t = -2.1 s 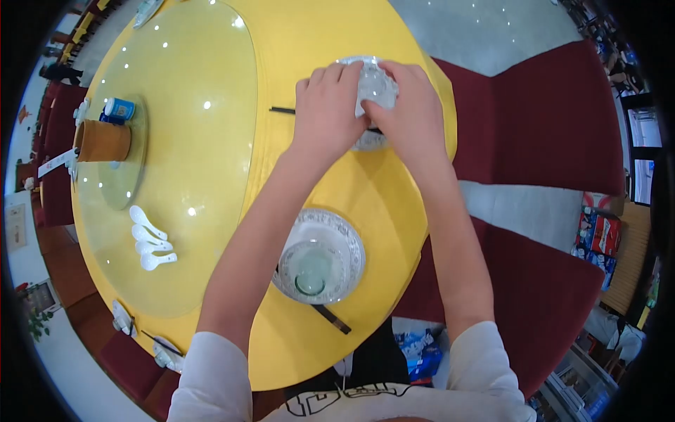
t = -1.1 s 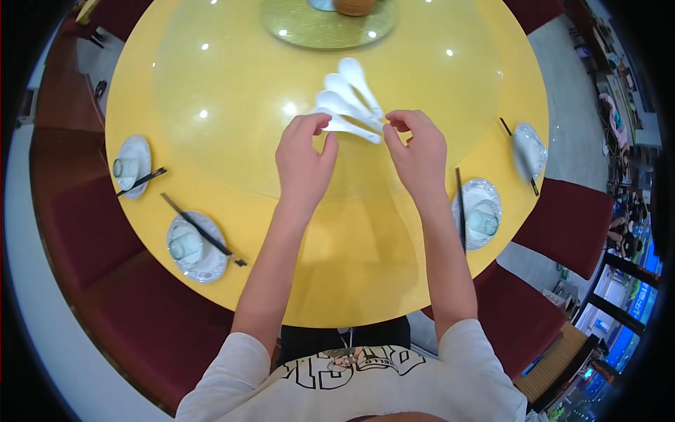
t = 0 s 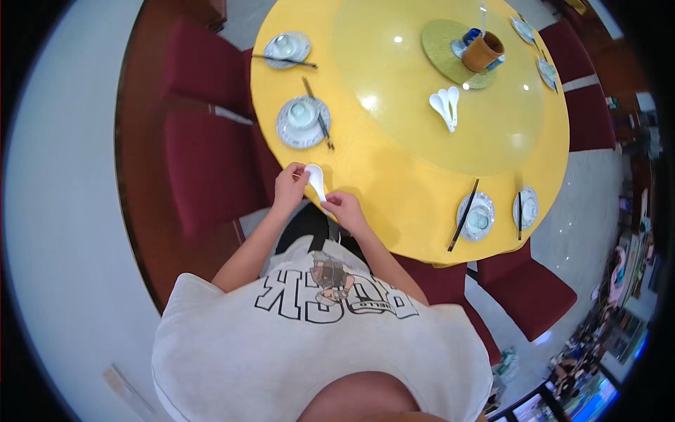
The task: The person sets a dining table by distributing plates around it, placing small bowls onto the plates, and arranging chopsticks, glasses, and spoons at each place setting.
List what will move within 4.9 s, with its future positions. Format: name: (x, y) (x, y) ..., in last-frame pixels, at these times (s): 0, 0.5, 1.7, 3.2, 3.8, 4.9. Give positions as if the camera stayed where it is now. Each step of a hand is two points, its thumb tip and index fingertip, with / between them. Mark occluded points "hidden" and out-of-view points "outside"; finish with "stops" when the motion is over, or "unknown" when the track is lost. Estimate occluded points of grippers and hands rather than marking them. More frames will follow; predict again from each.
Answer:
white ceramic soup spoon: (317, 183) (298, 163) (301, 141) hidden hidden (298, 138)
white ceramic soup spoon: (440, 108) (440, 108) (440, 108) (442, 111) (382, 103) (303, 29)
left hand: (308, 172)/(307, 169) (293, 163)/(294, 164) (283, 144)/(288, 143) (432, 105)/(428, 97) (368, 93)/(368, 92) (294, 21)/(295, 27)
right hand: (322, 203)/(325, 200) (306, 178)/(309, 176) (315, 153)/(321, 149) (447, 135)/(454, 131) (399, 124)/(400, 125) (316, 40)/(319, 40)

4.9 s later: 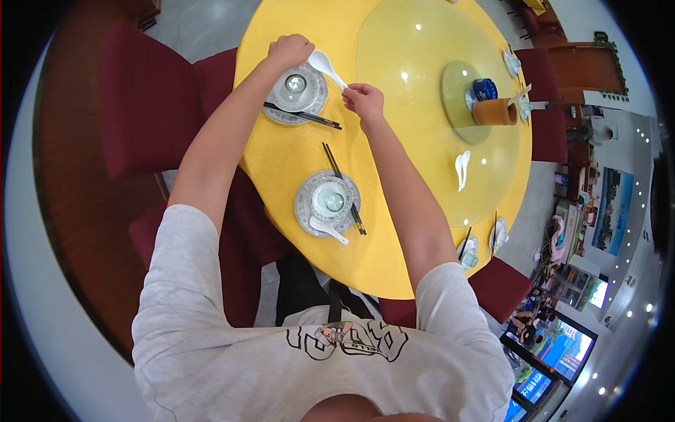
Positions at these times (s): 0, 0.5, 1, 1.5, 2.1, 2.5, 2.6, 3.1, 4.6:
white ceramic soup spoon: (326, 68) (316, 73) (315, 81) (319, 90) stops
white ceramic soup spoon: (460, 169) (460, 169) (460, 169) (460, 169) (460, 169) (454, 187) (452, 193) (448, 205) (477, 252)
left hand: (309, 47)/(304, 54) (299, 53)/(293, 58) (278, 49)/(274, 52) (279, 70)/(277, 68) (421, 208)/(422, 199) (438, 206)/(438, 196) (442, 198)/(442, 186) (448, 194)/(444, 189) (481, 245)/(479, 242)
right hand: (345, 89)/(346, 88) (330, 94)/(331, 95) (325, 104)/(330, 102) (383, 129)/(384, 126) (452, 197)/(463, 186) (446, 215)/(456, 204) (442, 220)/(454, 209) (439, 234)/(450, 224) (476, 264)/(476, 262)

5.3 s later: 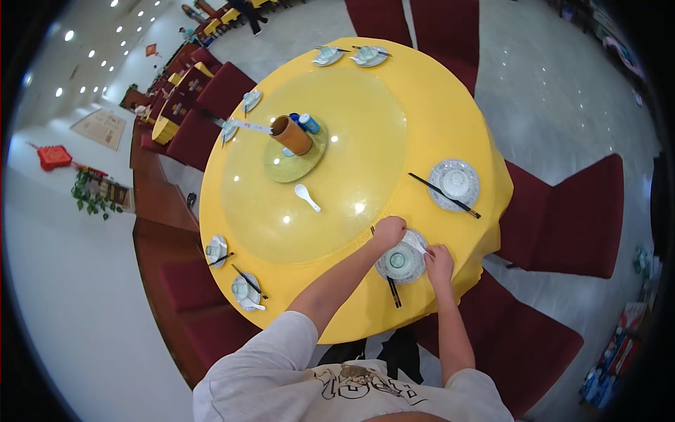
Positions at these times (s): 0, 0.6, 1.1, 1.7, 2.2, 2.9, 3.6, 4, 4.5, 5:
white ceramic soup spoon: (306, 196) (306, 196) (306, 196) (308, 196) (312, 226) (473, 178) (472, 175) (470, 174) (468, 180) (468, 180)
left hand: (404, 231)/(402, 230) (360, 234)/(361, 228) (309, 242)/(311, 237) (302, 195)/(298, 185) (302, 214)/(304, 212) (460, 164)/(458, 160) (463, 160)/(462, 158) (456, 158)/(454, 158) (340, 202)/(342, 204) (280, 299)/(284, 300)
right hand: (426, 256)/(428, 251) (429, 246)/(433, 237) (344, 253)/(347, 249) (316, 213)/(320, 205) (320, 238)/(323, 234) (488, 192)/(490, 189) (479, 191)/(481, 188) (478, 191)/(480, 188) (485, 220)/(491, 212) (377, 325)/(381, 319)

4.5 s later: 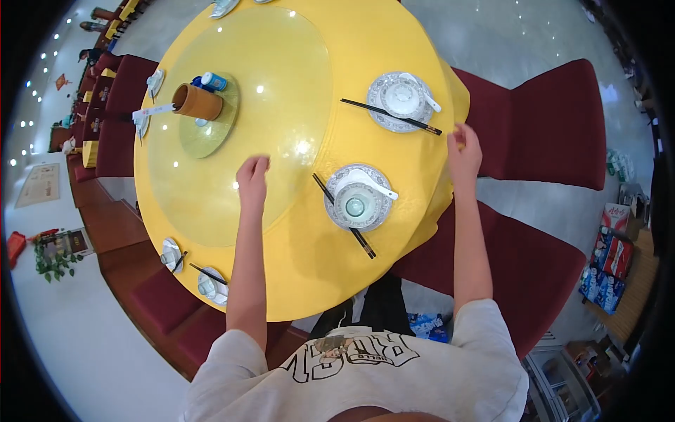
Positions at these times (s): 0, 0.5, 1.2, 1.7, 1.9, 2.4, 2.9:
left hand: (265, 159)/(269, 161) (244, 289)/(248, 288) (272, 322)/(271, 330) (286, 362)/(283, 356) (268, 371)/(264, 367) (234, 384)/(232, 382) (222, 382)/(221, 380)
right hand: (450, 136)/(455, 126) (356, 288)/(358, 280) (380, 352)/(382, 346) (391, 357)/(394, 353) (372, 353)/(373, 348) (350, 368)/(354, 363) (309, 393)/(314, 395)

